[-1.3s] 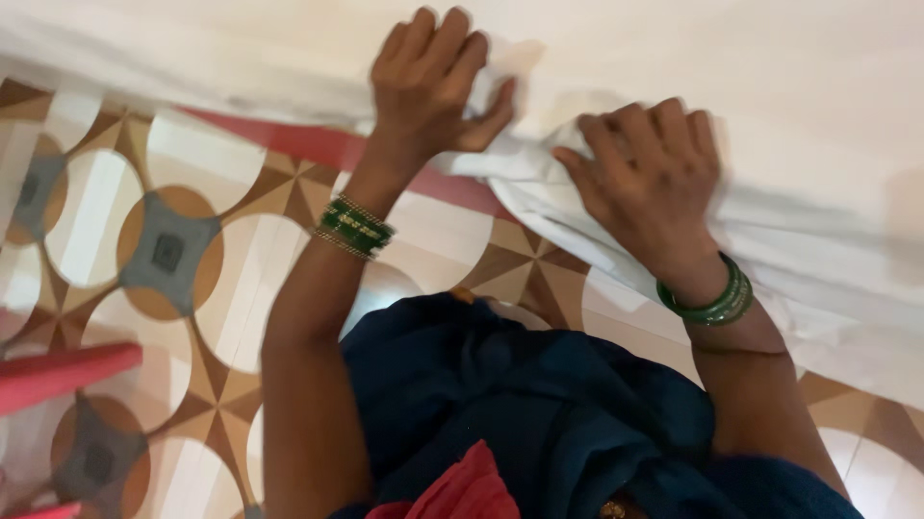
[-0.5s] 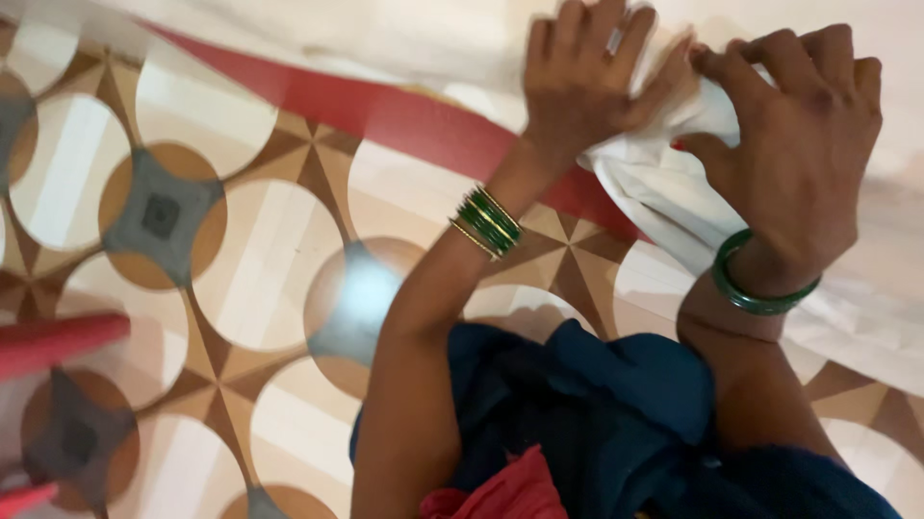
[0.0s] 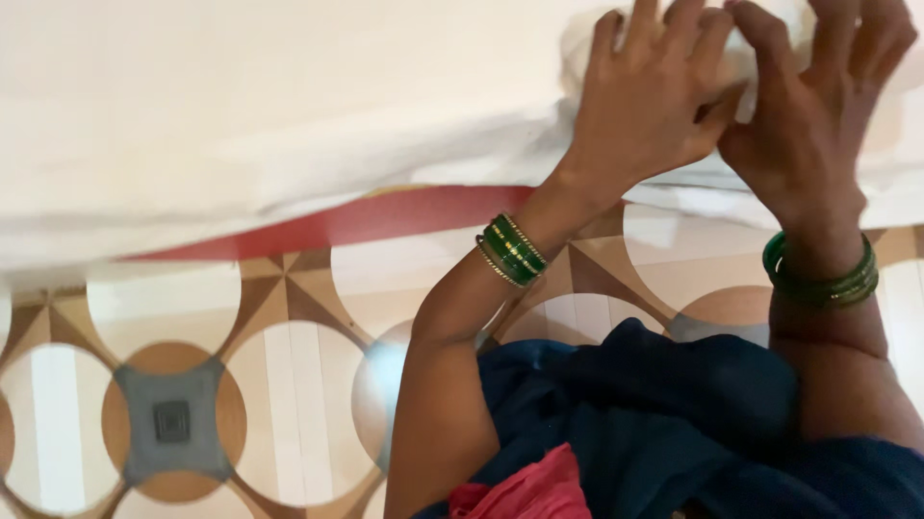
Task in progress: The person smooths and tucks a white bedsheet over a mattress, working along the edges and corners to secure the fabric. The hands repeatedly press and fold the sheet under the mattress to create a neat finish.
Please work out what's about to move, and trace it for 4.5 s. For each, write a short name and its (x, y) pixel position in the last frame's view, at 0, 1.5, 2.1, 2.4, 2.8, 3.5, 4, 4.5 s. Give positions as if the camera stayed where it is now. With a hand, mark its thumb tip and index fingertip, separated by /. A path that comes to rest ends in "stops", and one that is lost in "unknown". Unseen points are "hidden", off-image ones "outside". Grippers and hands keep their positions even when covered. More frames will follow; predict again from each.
white bedsheet: (476, 87) (548, 121) (528, 132) (516, 129) (493, 143) (503, 156) (527, 145) (507, 142)
left hand: (728, 88)/(715, 13) (727, 153)/(707, 49) (729, 142)/(694, 71) (720, 138)/(693, 76) (707, 144)/(701, 89) (720, 144)/(710, 87) (746, 76)/(714, 40) (778, 108)/(735, 75)
right hand: (748, 91)/(740, 36) (624, 221)/(624, 198) (613, 221)/(599, 209) (621, 218)/(604, 195) (609, 237)/(612, 190) (708, 176)/(776, 119) (689, 143)/(753, 85) (598, 257)/(601, 247)

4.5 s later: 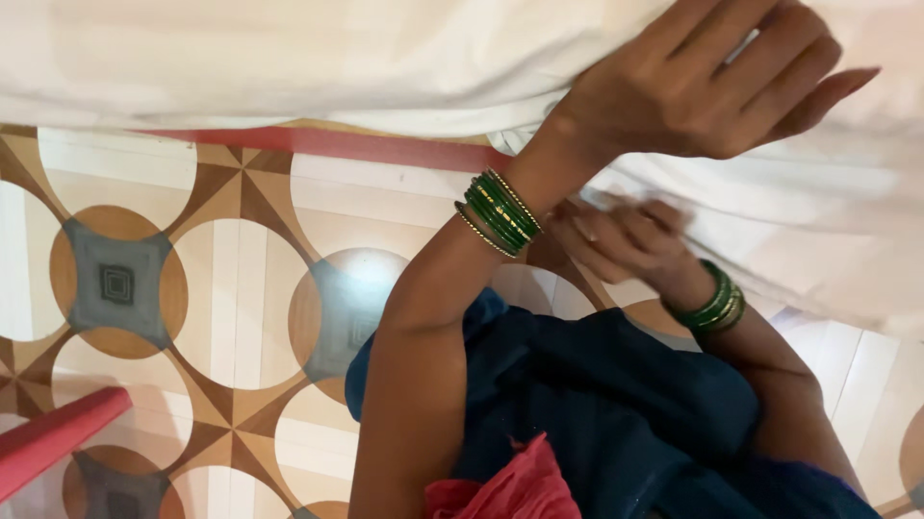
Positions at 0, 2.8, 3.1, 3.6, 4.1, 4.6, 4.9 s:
white bedsheet: (498, 65) (482, 66) (496, 37) (483, 10) outside outside outside
right hand: (579, 219)/(585, 209) (609, 165)/(633, 145) (636, 139)/(654, 127) (674, 141)/(709, 100) (644, 46)/outside (649, 29)/outside (643, 25)/outside

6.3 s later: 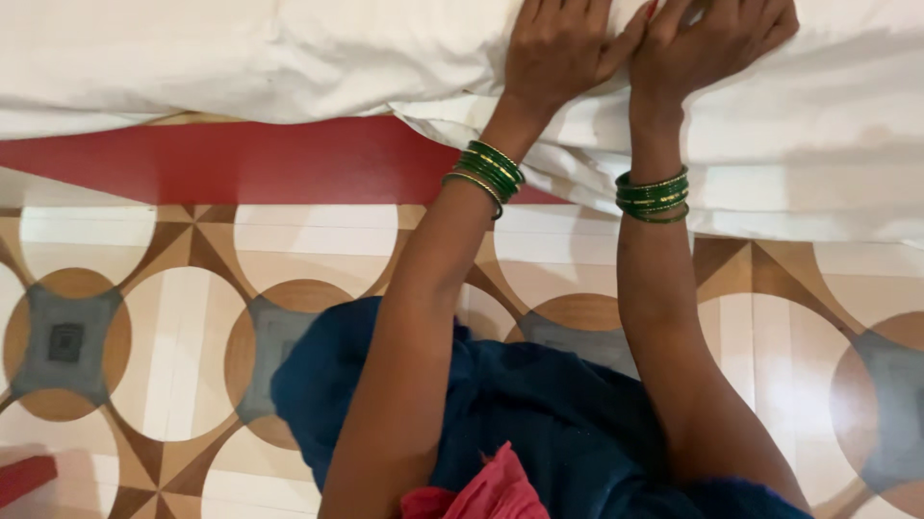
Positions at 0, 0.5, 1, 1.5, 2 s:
white bedsheet: (476, 72) (422, 70) (296, 28) (340, 45) (503, 39)
left hand: (646, 14)/outside (645, 13)/(613, 10) (640, 41)/(608, 10) (681, 43)/(637, 16) (662, 54)/outside
right hand: outside outside/(698, 16) (674, 18)/(687, 57) (697, 66)/(691, 67) (689, 49)/(664, 38)

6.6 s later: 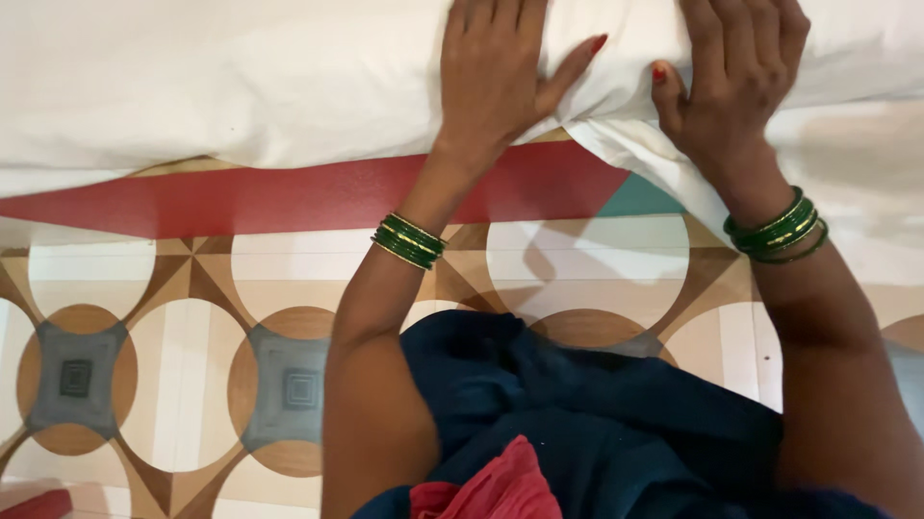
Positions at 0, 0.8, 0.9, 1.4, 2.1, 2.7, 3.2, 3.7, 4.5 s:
white bedsheet: (433, 87) (492, 61) (506, 51) (564, 17) (555, 77) (359, 100) (369, 61) (444, 15) (582, 29)
left hand: (595, 29)/outside (696, 38)/outside (709, 40)/outside (693, 46)/outside (736, 16)/outside outside outside outside outside
right hand: (663, 59)/outside (713, 48)/outside (729, 39)/outside (722, 40)/outside (755, 32)/outside (689, 7)/outside outside (715, 33)/outside (750, 17)/outside

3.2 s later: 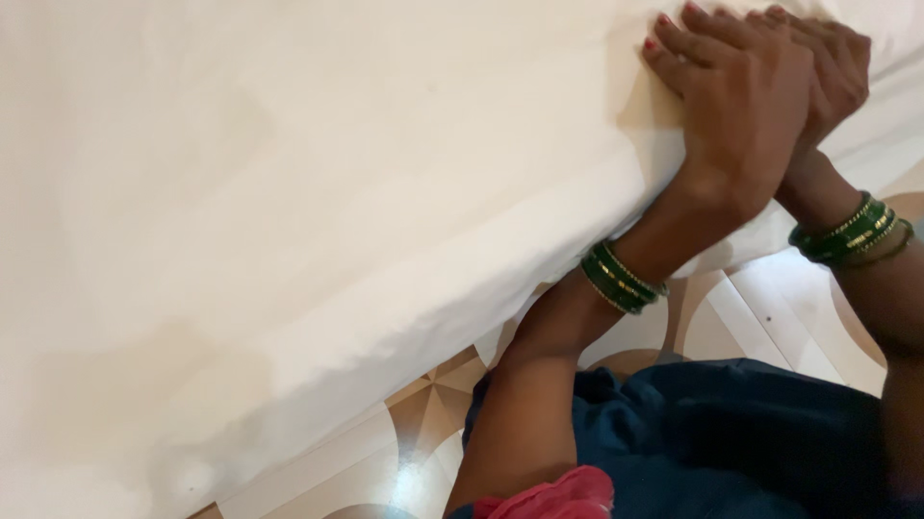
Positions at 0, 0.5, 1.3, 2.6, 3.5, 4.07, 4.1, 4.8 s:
white bedsheet: (383, 187) (453, 132) (605, 122) (607, 155) (608, 170) (574, 190) (573, 191) (561, 196)
left hand: (755, 43)/(723, 41) (816, 35)/(754, 31) (805, 26)/(769, 33) (793, 170)/(863, 52) (884, 118)/(805, 54) (880, 109)/(835, 60) (873, 108)/(848, 60) (912, 135)/(791, 115)
right hand: (683, 79)/(704, 44) (761, 99)/(774, 52) (803, 78)/(800, 29) (747, 222)/(734, 214) (733, 247)/(721, 235) (733, 249)/(745, 193) (735, 247)/(749, 192) (763, 194)/(781, 185)

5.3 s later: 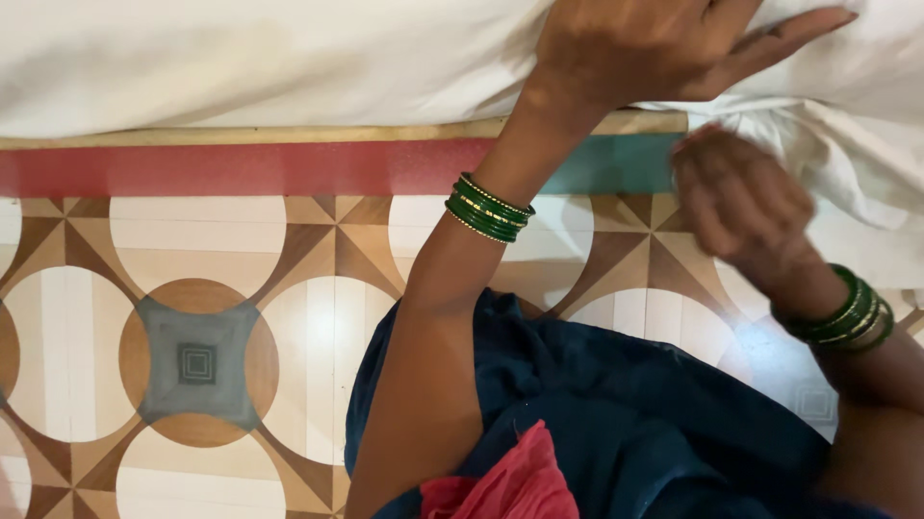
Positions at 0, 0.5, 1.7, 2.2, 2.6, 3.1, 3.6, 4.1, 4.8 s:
white bedsheet: (484, 65) (474, 59) (510, 50) (511, 53) (466, 52) (520, 48) (545, 20) outside outside
right hand: (676, 148)/(679, 135) (566, 145)/(607, 123) (664, 153)/(672, 102) (685, 163)/(709, 137) (781, 92)/outside (795, 69)/(806, 7) outside outside (787, 10)/outside

